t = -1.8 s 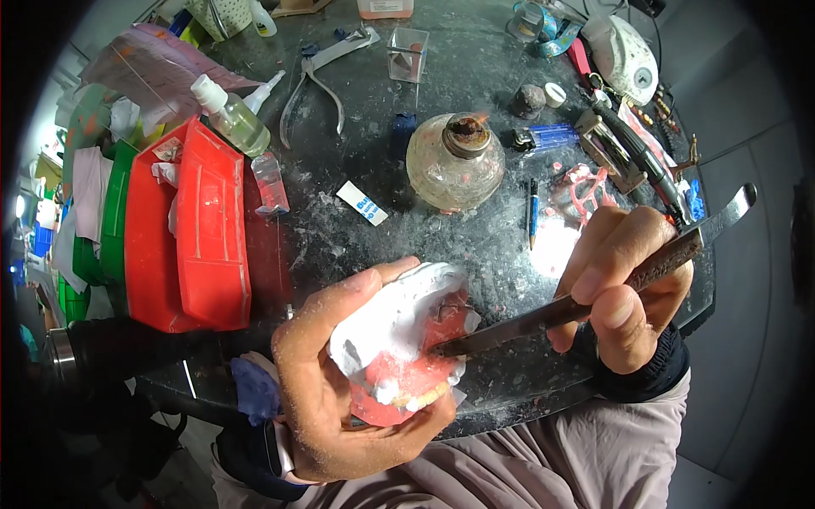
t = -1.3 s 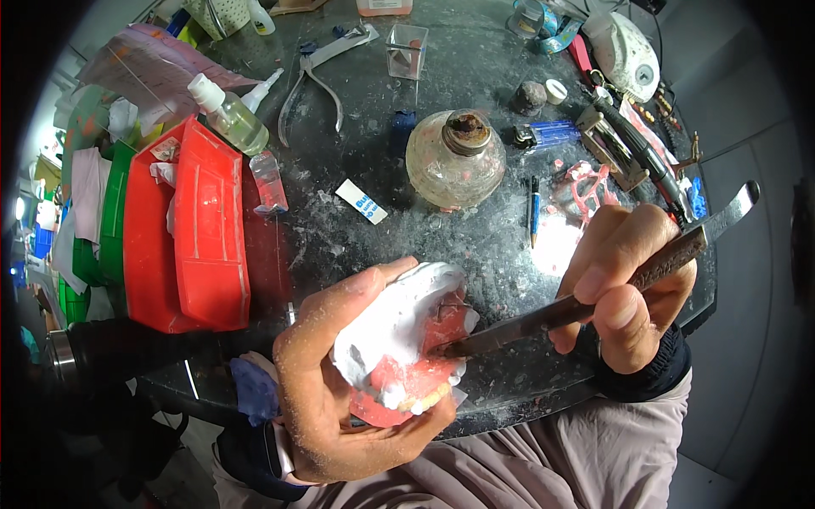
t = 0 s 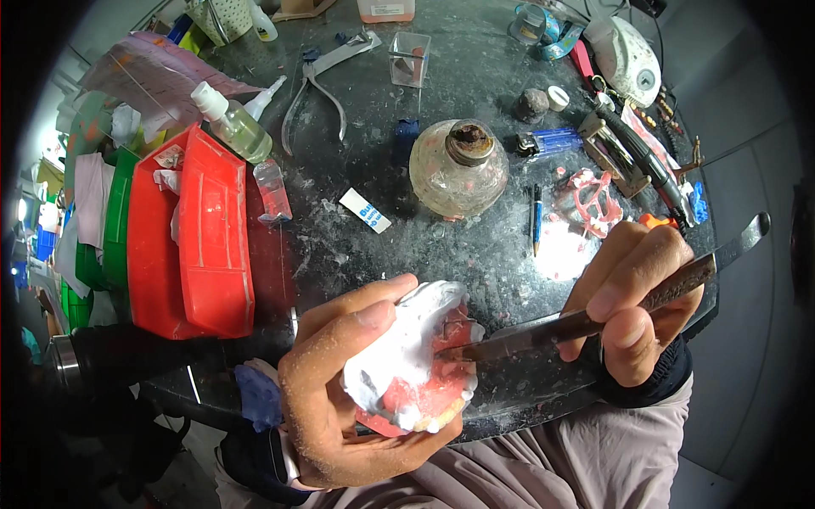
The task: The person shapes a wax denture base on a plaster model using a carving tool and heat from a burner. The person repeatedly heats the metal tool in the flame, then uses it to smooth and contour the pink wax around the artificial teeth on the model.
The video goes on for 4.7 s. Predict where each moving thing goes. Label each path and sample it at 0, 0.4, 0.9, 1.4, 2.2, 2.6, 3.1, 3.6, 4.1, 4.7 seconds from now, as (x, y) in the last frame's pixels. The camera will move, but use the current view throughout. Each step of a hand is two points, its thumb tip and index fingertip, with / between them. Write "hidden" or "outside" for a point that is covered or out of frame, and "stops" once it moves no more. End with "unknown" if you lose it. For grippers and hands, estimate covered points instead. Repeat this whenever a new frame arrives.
white plaster model with pink wax denture: (413, 358) (411, 352) (409, 344) (374, 390) (403, 386) stops
metal wax knife with brown handle: (609, 313) (616, 303) (676, 163) (562, 426) (482, 446) (480, 447) (480, 448) (479, 447) (479, 443) (494, 443)
left hand: (467, 405)/(378, 303) (461, 413)/(370, 285) (453, 390)/(375, 284) (416, 409)/(338, 368) (437, 400)/(380, 371) (438, 399)/(381, 373) (419, 400)/(376, 367) (433, 400)/(377, 369) (437, 400)/(379, 370) (439, 403)/(375, 369)
right hand: (652, 320)/(614, 278) (690, 259)/(643, 238) (738, 200)/(705, 142) (555, 443)/(570, 422) (473, 451)/(477, 437) (473, 455)/(475, 441) (476, 451)/(472, 441) (469, 454)/(469, 446) (476, 450)/(465, 442) (482, 450)/(483, 437)

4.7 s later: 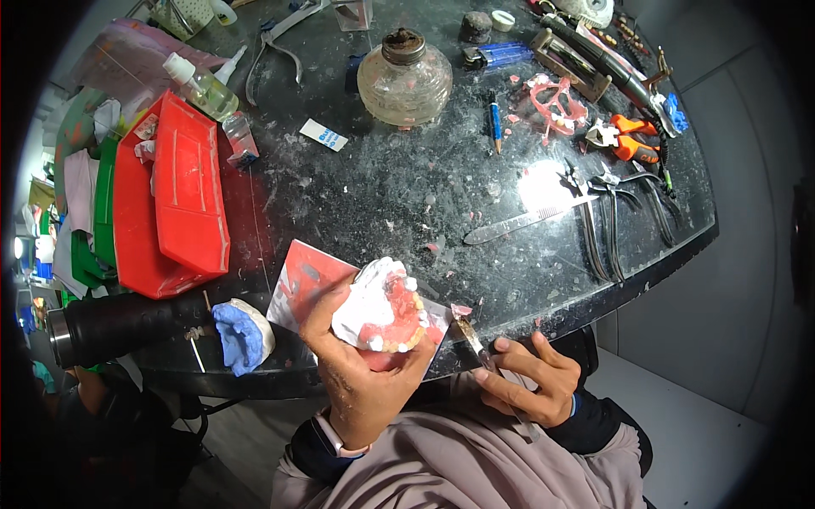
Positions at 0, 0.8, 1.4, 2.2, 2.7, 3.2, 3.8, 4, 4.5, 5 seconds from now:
white plaster model with pink wax denture: (381, 307) (453, 381) (428, 371) (372, 182) (380, 195) (383, 200) (386, 205) (387, 206) (377, 208) (377, 198)
metal wax knife with brown handle: (497, 375) (521, 364) (544, 351) (497, 22) (500, 23) (496, 22) stops
small piece of pink wax: (461, 309) (465, 310) (484, 301) (407, 37) (422, 35) (423, 33) (421, 33) (422, 32) (420, 34) hidden
left hand: (427, 331)/(346, 287) (473, 415)/(444, 348) (458, 397)/(402, 341) (435, 234)/(334, 125) (417, 246)/(341, 137) (412, 247)/(337, 116) (427, 250)/(338, 122) (423, 250)/(340, 125) (417, 253)/(331, 143) (412, 245)/(331, 130)
right hand: (485, 387)/(482, 367) (516, 369)/(512, 353) (535, 365)/(543, 343) (510, 11)/(484, 19) (520, 6)/(492, 17) (519, 6)/(488, 18) (518, 7)/(485, 16) (517, 5)/(484, 14) (515, 8)/(484, 16) (527, 9)/(496, 14)

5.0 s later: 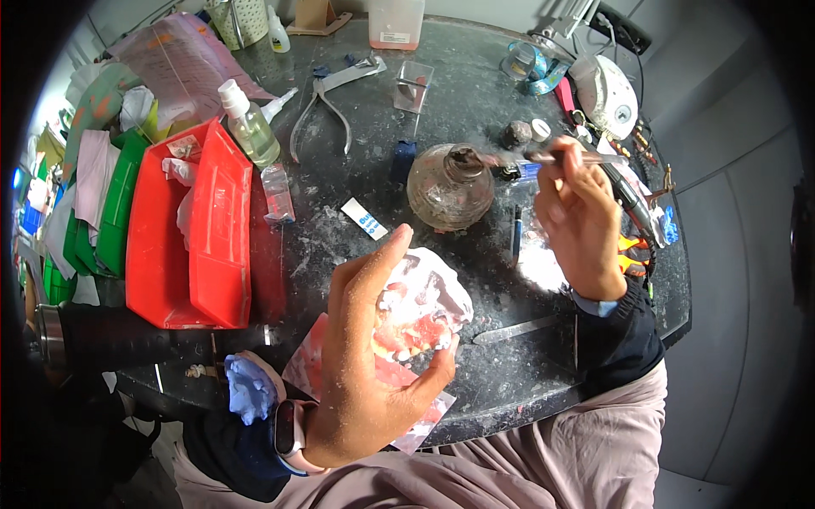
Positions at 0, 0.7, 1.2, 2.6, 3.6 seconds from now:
metal wax knife with brown handle: (542, 158) (527, 278) (538, 282) (549, 291) (549, 258)
right hand: (577, 152)/(548, 146) (544, 268)/(528, 269) (548, 278)/(535, 275) (554, 293)/(548, 285) (596, 238)/(568, 229)

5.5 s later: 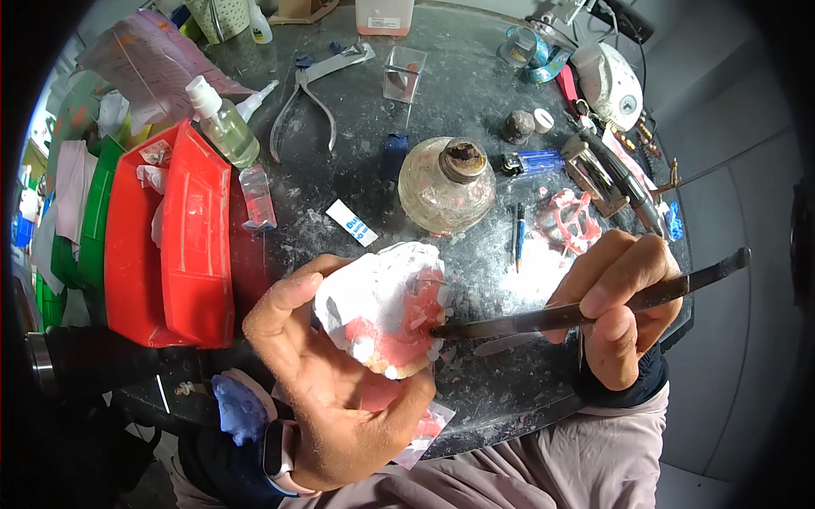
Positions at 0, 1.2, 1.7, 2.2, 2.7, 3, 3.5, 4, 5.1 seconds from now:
white plaster model with pink wax denture: (385, 309) (384, 329) (389, 329) (388, 327) (389, 328) (388, 330) (389, 330) (388, 332) (384, 348)
metal wax knife with brown handle: (596, 309) (569, 294) (571, 295) (571, 297) (580, 295) (581, 299) (592, 307) (601, 327) (549, 313)
left hand: (417, 364)/(304, 263) (431, 378)/(291, 306) (439, 388)/(300, 311) (440, 389)/(295, 294) (437, 388)/(295, 290) (441, 393)/(294, 290) (439, 392)/(296, 297) (442, 381)/(305, 319) (430, 375)/(305, 368)
right hand: (621, 337)/(598, 291) (607, 286)/(586, 268) (596, 291)/(580, 272) (590, 301)/(583, 281) (601, 306)/(593, 277) (611, 305)/(593, 277) (623, 316)/(609, 286) (640, 362)/(629, 292) (587, 302)/(582, 273)

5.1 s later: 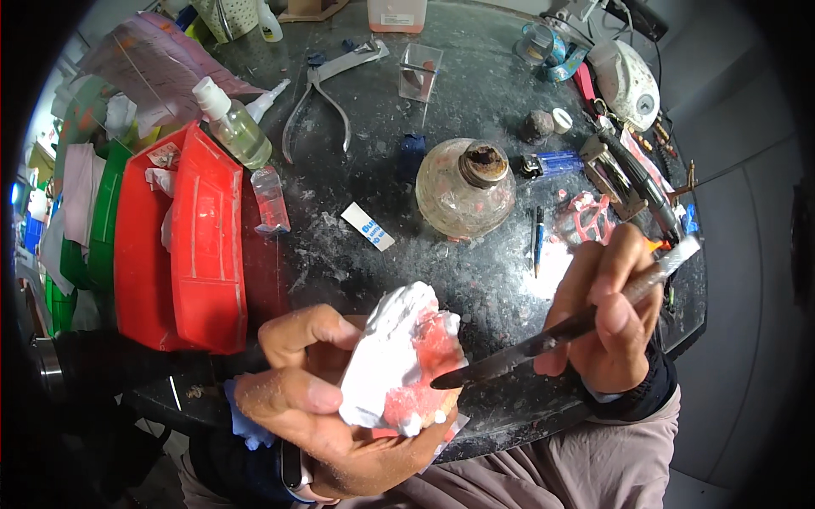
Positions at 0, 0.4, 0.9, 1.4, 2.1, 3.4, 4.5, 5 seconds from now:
white plaster model with pink wax denture: (404, 360) (405, 377) (401, 388) (397, 390) (394, 388) (408, 393) stops
metal wax knife with brown handle: (573, 327) (561, 327) (565, 336) (570, 340) (577, 346) (583, 359) (593, 358) (598, 357)
left hand: (449, 385)/(323, 383) (453, 384)/(324, 403) (463, 386)/(329, 414) (471, 390)/(330, 412) (486, 394)/(339, 412) (506, 400)/(355, 422) (481, 407)/(320, 400) (432, 354)/(336, 366)
right hand: (611, 317)/(607, 285) (592, 314)/(584, 292) (599, 327)/(592, 300) unknown

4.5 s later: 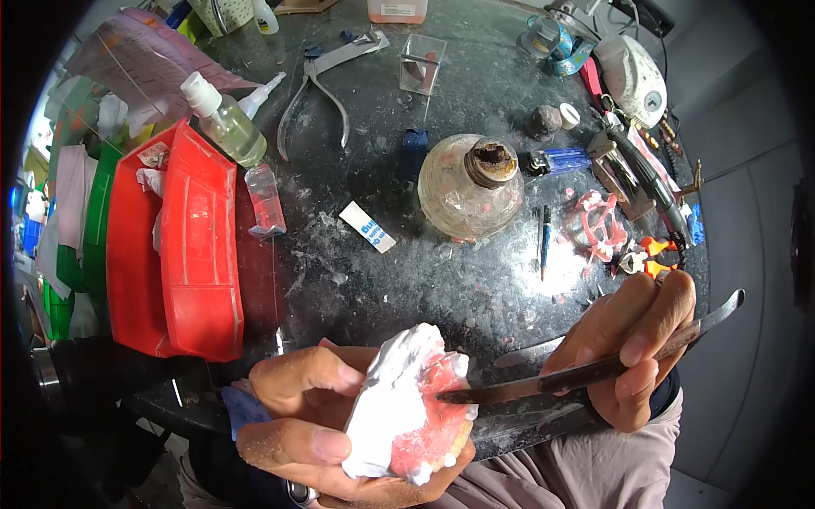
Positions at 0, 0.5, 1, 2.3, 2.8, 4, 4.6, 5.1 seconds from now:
white plaster model with pink wax denture: (409, 405) (405, 399) (404, 397) (412, 387) (403, 390) stops
metal wax knife with brown handle: (601, 368) (606, 367) (609, 366) (630, 364) (626, 369) (628, 181) (615, 188) (608, 189)
left hand: (485, 414)/(318, 414) (434, 359)/(335, 373) (445, 361)/(338, 375) (488, 422)/(325, 374) (489, 394)/(333, 373) (501, 436)/(322, 393) (490, 435)/(318, 389) (485, 444)/(314, 395)
right hand: (637, 396)/(634, 347) (646, 391)/(634, 340) (651, 393)/(641, 342) (673, 400)/(658, 327) (646, 425)/(655, 330) (652, 192)/(632, 173) (640, 192)/(622, 180) (631, 194)/(615, 179)

